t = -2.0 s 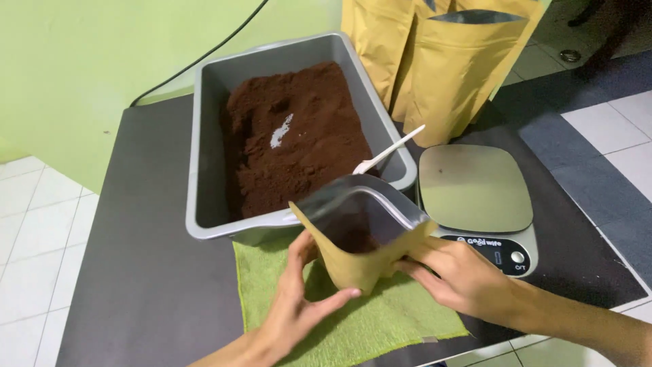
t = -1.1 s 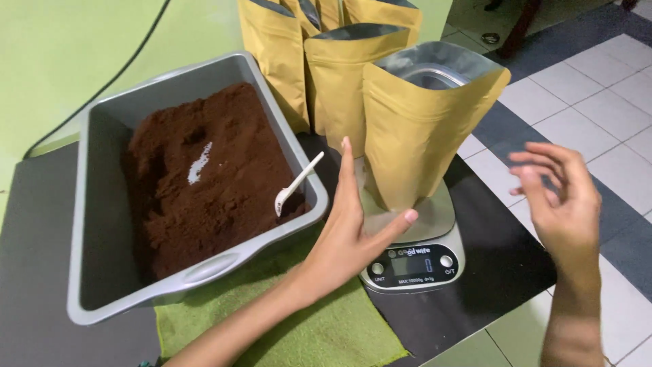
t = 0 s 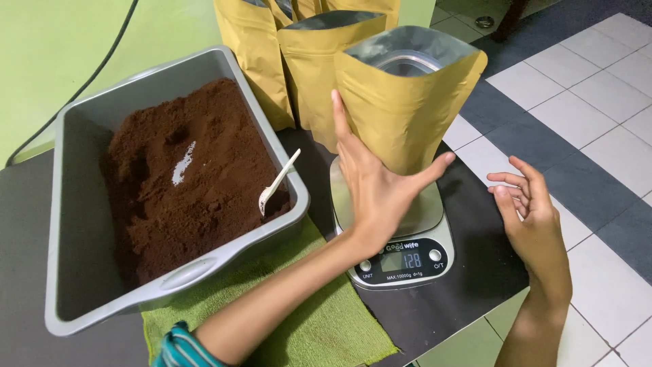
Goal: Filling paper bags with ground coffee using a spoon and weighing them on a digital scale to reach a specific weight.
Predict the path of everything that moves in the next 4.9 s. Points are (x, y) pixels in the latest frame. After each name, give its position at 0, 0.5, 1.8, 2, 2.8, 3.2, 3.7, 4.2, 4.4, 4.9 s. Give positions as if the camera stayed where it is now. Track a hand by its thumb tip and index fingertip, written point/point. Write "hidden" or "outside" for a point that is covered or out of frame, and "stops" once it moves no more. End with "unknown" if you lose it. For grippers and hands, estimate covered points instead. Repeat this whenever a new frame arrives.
yellow-brown paper pouch with foil lining: (402, 110) (282, 74) (100, 155) (127, 152) outside (3, 121) (69, 148) (72, 150) (55, 147) outside
white plastic spoon: (278, 180) (278, 180) (225, 39) (190, 105) (244, 131) (215, 154) (214, 64) (38, 31) (127, 96) (223, 165)
left hand: (450, 155)/(328, 94) (359, 94)/(215, 16) (138, 203)/(51, 107) (161, 202)/(79, 109) (77, 152)/outside (86, 152)/outside (119, 166)/(19, 107) (124, 172)/(26, 107) (110, 166)/(0, 108) (59, 153)/outside
right hand: (501, 189)/(509, 161) (499, 186)/(511, 155) (256, 32)/(276, 39) (200, 120)/(215, 110) (252, 143)/(258, 128) (240, 145)/(242, 152) (249, 64)/(255, 71) (104, 3)/(100, 14) outside/(190, 1) (247, 161)/(249, 161)

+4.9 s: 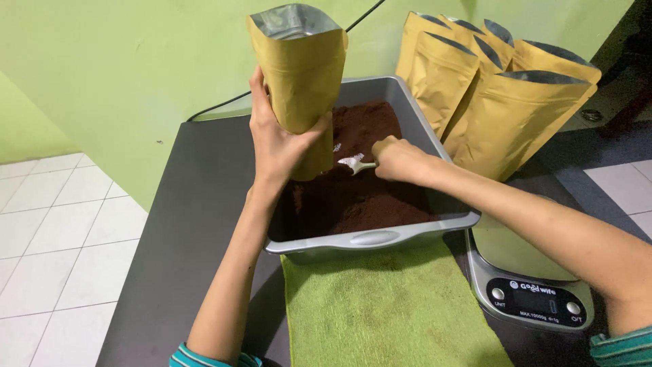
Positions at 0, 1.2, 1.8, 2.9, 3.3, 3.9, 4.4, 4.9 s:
yellow-brown paper pouch with foil lining: (301, 87) (314, 102) (450, 220) (619, 174) (599, 167) (599, 167) (599, 167) (624, 129)
white plastic spoon: (365, 164) (411, 145) hidden (421, 211) stops
left hand: (326, 113)/(270, 62) (336, 129)/(289, 70) (483, 286)/(380, 182) (597, 240)/(553, 158) (557, 260)/(500, 177) (520, 258)/(501, 203) (602, 226)/(520, 136) outside/(587, 97)
right hand: (387, 167)/(387, 167) (461, 130)/(443, 139) (486, 281)/(473, 263) (615, 212)/(621, 223) outside/(651, 218) outside/(646, 241) outside/(637, 243) outside

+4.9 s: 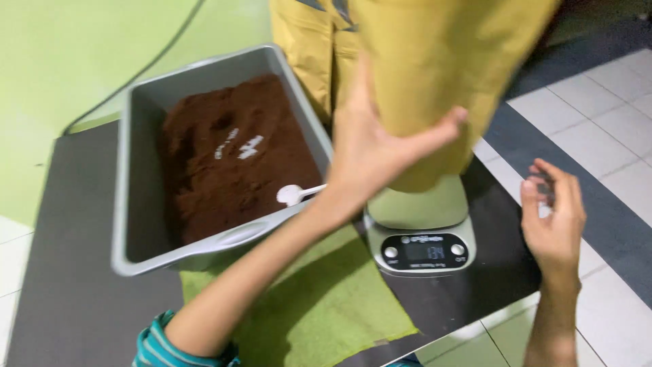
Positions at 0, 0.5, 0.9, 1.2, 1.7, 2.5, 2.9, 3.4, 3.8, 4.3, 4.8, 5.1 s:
yellow-brown paper pouch with foil lining: (438, 76) (133, 84) (193, 96) (210, 114) (222, 128) (203, 119) (170, 101) (216, 121) (215, 124) (210, 123) (209, 118) (169, 103)
white plastic spoon: (307, 192) (310, 199) (300, 156) (302, 14) (240, 89) (248, 45) (272, 96) (243, 90) (243, 80) (244, 68) (245, 55) (282, 40)
left hand: (461, 116)/(401, 47) (172, 132)/(74, 82) (209, 155)/(146, 82) (210, 166)/(183, 112) (214, 175)/(197, 115) (207, 164)/(185, 110) (192, 141)/(148, 100) (212, 170)/(192, 108) (214, 173)/(191, 115) (211, 174)/(187, 123) (209, 170)/(182, 118) (194, 141)/(139, 84)
right hand: (530, 183)/(537, 162) (315, 194)/(320, 188) (322, 159)/(335, 150) (350, 29)/(326, 6) (248, 101)/(246, 111) (290, 30)/(284, 30) (313, 88)/(306, 78) (244, 91)/(235, 80) (235, 91)/(226, 107) (228, 90)/(215, 102) (292, 40)/(287, 37) (325, 23)/(328, 24)

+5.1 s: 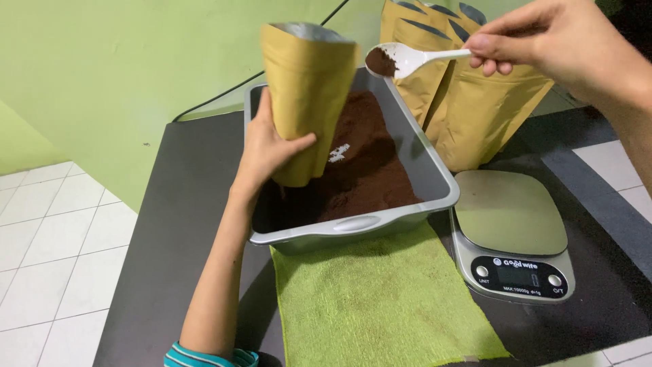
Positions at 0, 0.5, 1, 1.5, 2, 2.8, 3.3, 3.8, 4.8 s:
yellow-brown paper pouch with foil lining: (306, 100) (280, 74) (437, 160) (427, 262) (596, 151) (589, 140) (579, 139) (646, 97) (268, 68)
white plastic spoon: (426, 57) (419, 173) (432, 181) (446, 191) (446, 191) (446, 191) (446, 191) (413, 170) (370, 144)
left hand: (315, 136)/(282, 83) (303, 113)/(259, 69) (465, 238)/(367, 149) (411, 329)/(389, 257) (543, 226)/(518, 162) (528, 270)/(524, 215) (565, 199)/(504, 118) (639, 161)/(551, 60) (297, 109)/(252, 74)
right hand: (469, 47)/(466, 48) (459, 165)/(447, 159) (471, 240)/(470, 230) (458, 299)/(446, 295) (587, 212)/(589, 218) (648, 302)/(651, 288) (600, 294)/(599, 275) unknown

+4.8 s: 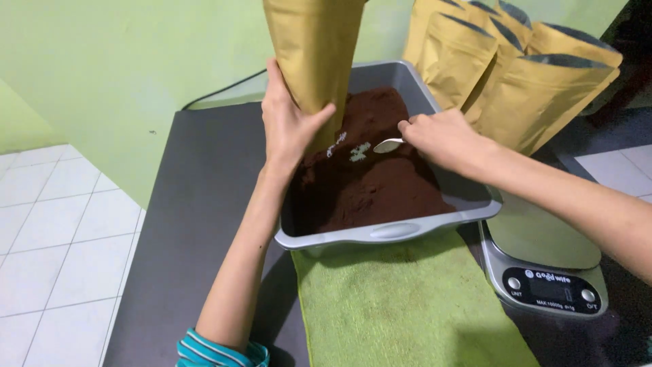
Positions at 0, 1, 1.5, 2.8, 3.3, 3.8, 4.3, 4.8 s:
yellow-brown paper pouch with foil lining: (314, 56) (343, 88) (359, 101) (457, 189) (513, 236) (631, 148) (621, 147) (621, 147)
white plastic spoon: (397, 143) (453, 73) (416, 38) hidden (414, 193) stops
left hand: (335, 102)/(290, 62) (345, 131)/(322, 83) (348, 146)/(339, 97) (498, 296)/(410, 183) (503, 296)/(471, 224) (591, 198)/(580, 128) (562, 170)/(526, 124) (554, 169)/(528, 129)
right hand: (427, 136)/(419, 136) (479, 73)/(474, 90) (438, 32)/(438, 48) (512, 258)/(507, 250) (541, 274)/(529, 261) (623, 188)/(618, 190) outside outside

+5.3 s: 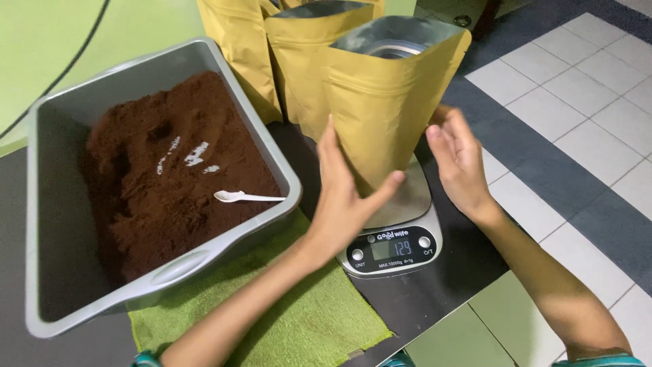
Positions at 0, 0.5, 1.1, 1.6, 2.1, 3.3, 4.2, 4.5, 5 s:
yellow-brown paper pouch with foil lining: (387, 105) (435, 57) outside outside outside (68, 122) (262, 248) (253, 277) (386, 154)
white plastic spoon: (248, 198) (248, 198) (246, 197) (222, 158) (219, 152) outside (166, 164) (212, 227) (212, 227)
left hand: (402, 175)/(328, 110) (452, 224)/(314, 69) (89, 145)/outside (76, 140)/outside (75, 141)/outside (120, 163)/(54, 127) (247, 352)/(152, 250) (289, 321)/(215, 258) (380, 241)/(302, 167)
right hand: (436, 132)/(430, 119) (456, 132)/(457, 162) (251, 206)/(267, 194) (236, 153)/(236, 142) (235, 147)/(230, 138) outside (348, 277)/(316, 288) (309, 302)/(302, 287) (415, 205)/(412, 199)

